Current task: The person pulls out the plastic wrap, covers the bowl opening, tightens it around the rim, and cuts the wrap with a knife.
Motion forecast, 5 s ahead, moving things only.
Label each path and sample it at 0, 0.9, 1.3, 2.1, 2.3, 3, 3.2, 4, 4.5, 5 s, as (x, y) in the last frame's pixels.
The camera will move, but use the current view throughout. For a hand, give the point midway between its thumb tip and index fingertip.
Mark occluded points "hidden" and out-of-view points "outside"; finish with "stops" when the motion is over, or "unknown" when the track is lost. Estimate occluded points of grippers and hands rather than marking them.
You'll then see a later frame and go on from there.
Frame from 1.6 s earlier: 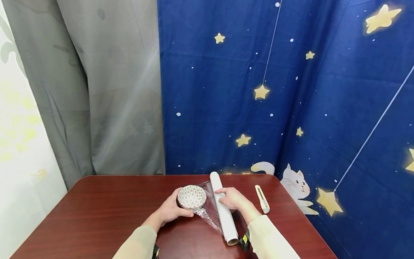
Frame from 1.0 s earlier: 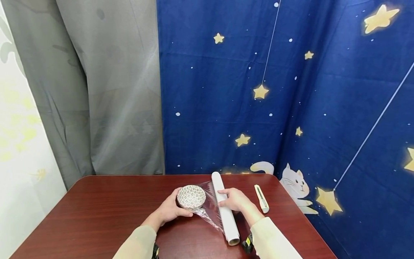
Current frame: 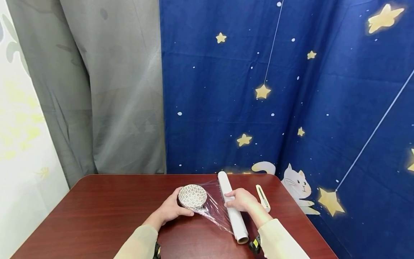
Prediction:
white roll of plastic wrap: (233, 206) (238, 206) (243, 206) (246, 205) stops
right hand: (222, 201) (229, 200) (236, 201) (239, 198) (241, 197) (242, 198) (244, 198) (251, 195) (262, 204) (258, 199)

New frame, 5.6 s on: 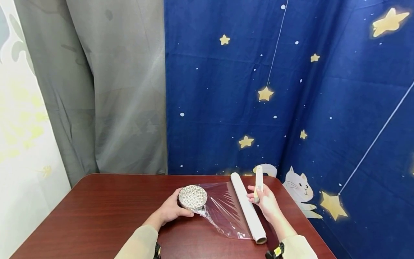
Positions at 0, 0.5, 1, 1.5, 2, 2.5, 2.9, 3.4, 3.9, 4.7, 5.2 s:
cream utility knife: (259, 183) (258, 184) (259, 182) (258, 183) (261, 182) (259, 185) (258, 185) (258, 186) (259, 187) (250, 186) (245, 185)
right hand: (253, 187) (252, 186) (253, 182) (252, 184) (254, 184) (252, 185) (250, 187) (250, 189) (250, 190) (245, 192) (241, 189)

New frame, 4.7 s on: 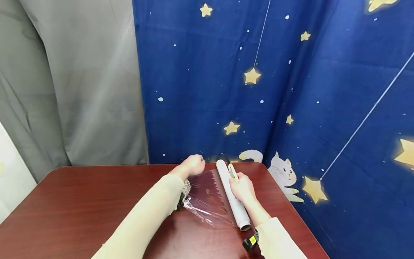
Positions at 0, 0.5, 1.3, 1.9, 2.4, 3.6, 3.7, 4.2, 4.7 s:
cream utility knife: (234, 174) (228, 173) (226, 173) (224, 177) (222, 178) (216, 178) stops
left hand: (200, 162) (205, 166) (206, 176) (204, 174) (203, 179) (206, 175) (205, 175) stops
right hand: (229, 179) (225, 177) (224, 178) (220, 177) (218, 179) (213, 180) stops

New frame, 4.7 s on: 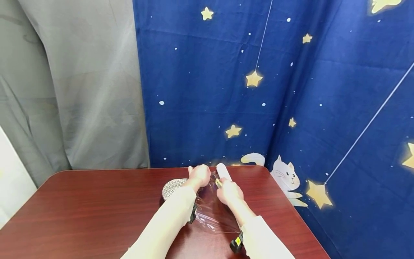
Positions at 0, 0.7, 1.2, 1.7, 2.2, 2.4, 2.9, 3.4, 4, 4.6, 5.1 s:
cream utility knife: (219, 184) (222, 191) (224, 196) (226, 201) (229, 206) (230, 208) (235, 206) (228, 197) (229, 196) (235, 207) (242, 221)
left hand: (204, 178) (205, 175) (204, 173) (205, 173) (204, 172) (204, 172) (203, 171) (203, 172) (203, 170) (202, 169) (200, 165)
right hand: (216, 187) (220, 196) (223, 201) (225, 207) (228, 213) (231, 216) (234, 208) (227, 199) (227, 199) (233, 210) (240, 224)

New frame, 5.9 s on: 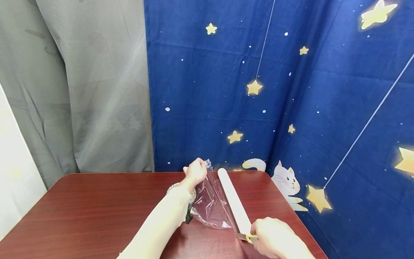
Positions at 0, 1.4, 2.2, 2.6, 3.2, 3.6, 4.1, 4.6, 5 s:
cream utility knife: (252, 238) (244, 210) (232, 198) (231, 189) (236, 183) (236, 182) (237, 183) (239, 184) (249, 182)
left hand: (201, 165) (163, 180) (168, 200) (172, 200) stops
right hand: (251, 246) (239, 209) (226, 192) (226, 185) (232, 176) (230, 177) (231, 179) (233, 182) (241, 178)

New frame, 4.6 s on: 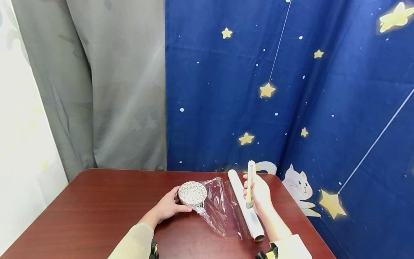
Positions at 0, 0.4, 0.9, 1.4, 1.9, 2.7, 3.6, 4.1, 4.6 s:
cream utility knife: (250, 184) (260, 183) (270, 194) (272, 201) stops
clear sheet of plastic wrap: (215, 205) (215, 205) (215, 205) (215, 205) (216, 206) (213, 209) (213, 218) stops
right hand: (244, 182) (252, 180) (266, 195) (269, 201) (219, 180) (202, 185) (192, 201) (192, 201) (199, 199)

